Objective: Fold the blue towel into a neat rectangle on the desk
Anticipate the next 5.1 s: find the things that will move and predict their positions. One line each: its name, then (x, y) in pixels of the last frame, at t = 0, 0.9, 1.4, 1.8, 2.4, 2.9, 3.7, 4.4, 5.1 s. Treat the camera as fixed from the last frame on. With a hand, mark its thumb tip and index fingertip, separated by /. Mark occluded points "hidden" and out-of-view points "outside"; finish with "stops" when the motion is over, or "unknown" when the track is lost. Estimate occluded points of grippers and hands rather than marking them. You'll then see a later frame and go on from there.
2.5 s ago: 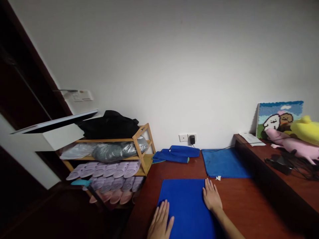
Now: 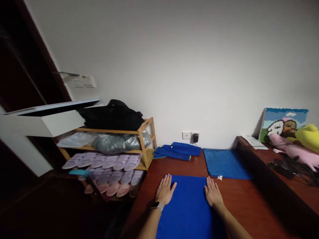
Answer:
left hand: (175, 184)/(171, 175) (204, 201)/(201, 188) (173, 200)/(168, 188) (186, 202)/(181, 187) (178, 214)/(172, 199) (166, 214)/(161, 198) (199, 221)/(195, 202) (171, 212)/(168, 197) (194, 197)/(192, 183)
right hand: (205, 186)/(207, 178) (207, 199)/(208, 188) (208, 202)/(210, 191) (210, 212)/(212, 199) (210, 214)/(212, 200) (213, 232)/(214, 214) (213, 232)/(213, 216) (207, 189)/(208, 180) (204, 186)/(206, 178)

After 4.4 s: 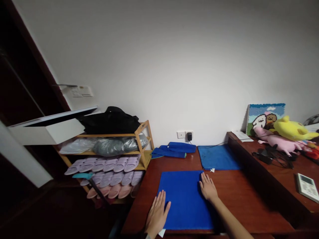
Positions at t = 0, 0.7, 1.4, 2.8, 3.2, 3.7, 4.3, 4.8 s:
left hand: (169, 204)/(166, 191) (189, 188)/(187, 177) (173, 178)/(168, 171) (171, 190)/(166, 182) (171, 190)/(165, 182) (197, 194)/(195, 182) (170, 200)/(166, 188) (171, 199)/(167, 187)
right hand: (200, 181)/(202, 174) (199, 179)/(201, 172) (199, 179)/(201, 172) (200, 186)/(203, 178) (202, 195)/(204, 186) (202, 197)/(204, 188) (202, 197)/(204, 188) (204, 211)/(206, 198)

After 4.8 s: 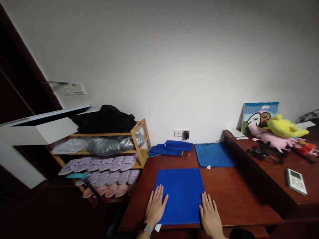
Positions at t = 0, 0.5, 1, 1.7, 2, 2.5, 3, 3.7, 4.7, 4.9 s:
left hand: (167, 196)/(163, 185) (184, 196)/(182, 183) (169, 199)/(167, 188) (162, 201)/(160, 188) (161, 202)/(160, 189) (193, 180)/(191, 171) (170, 174)/(166, 168) (162, 171)/(158, 167) (166, 176)/(161, 171) (167, 176)/(161, 171)
right hand: (199, 206)/(202, 195) (199, 206)/(200, 194) (199, 206)/(200, 195) (194, 176)/(196, 169) stops

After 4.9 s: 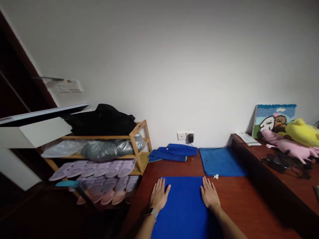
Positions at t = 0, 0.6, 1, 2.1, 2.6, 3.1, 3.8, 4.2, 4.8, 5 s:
left hand: (170, 186)/(163, 179) (198, 195)/(194, 184) (172, 200)/(167, 188) (203, 204)/(202, 192) (169, 208)/(165, 194) (172, 204)/(168, 190) (168, 222)/(168, 204) (164, 223)/(162, 205) (170, 218)/(169, 200) (205, 226)/(204, 206)
right hand: (201, 186)/(203, 178) (202, 187)/(203, 178) (201, 187)/(203, 178) (203, 202)/(204, 190) (204, 202)/(206, 191) (206, 218)/(208, 203) (206, 218)/(209, 204) (208, 231)/(209, 214) (207, 231)/(208, 214) (208, 232)/(207, 216)

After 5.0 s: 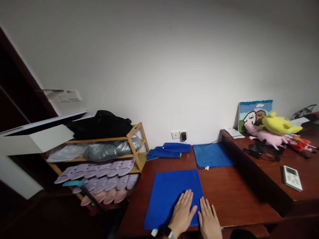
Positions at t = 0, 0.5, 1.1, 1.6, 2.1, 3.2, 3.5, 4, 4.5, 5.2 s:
left hand: (194, 208)/(193, 192) (162, 206)/(160, 193) (161, 207)/(159, 194) (155, 203)/(150, 193) (190, 190)/(188, 181) (163, 191)/(159, 183) (176, 183)/(174, 173) (176, 177)/(173, 171) (165, 178)/(162, 172) (195, 177)/(194, 170)
right hand: (198, 213)/(198, 201) (198, 215)/(198, 202) (193, 189)/(196, 180) (194, 189)/(197, 180) (194, 190)/(196, 181) (192, 177)/(195, 170) (192, 177)/(195, 170) (192, 178)/(195, 170) (192, 178)/(195, 171) (194, 180)/(193, 172)

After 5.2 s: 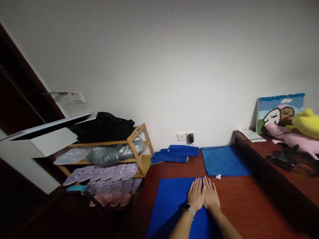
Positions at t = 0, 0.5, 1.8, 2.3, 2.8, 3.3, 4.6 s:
left hand: (204, 187)/(203, 178) (168, 183)/(165, 177) (170, 188)/(166, 180) (170, 188)/(166, 180) (192, 193)/(190, 180) (182, 196)/(179, 185) (206, 215)/(204, 198)
right hand: (203, 190)/(202, 179) (201, 187)/(204, 178) (201, 187)/(204, 178) (201, 192)/(204, 183) (200, 194)/(204, 184) (198, 195)/(205, 184) (203, 212)/(205, 197)

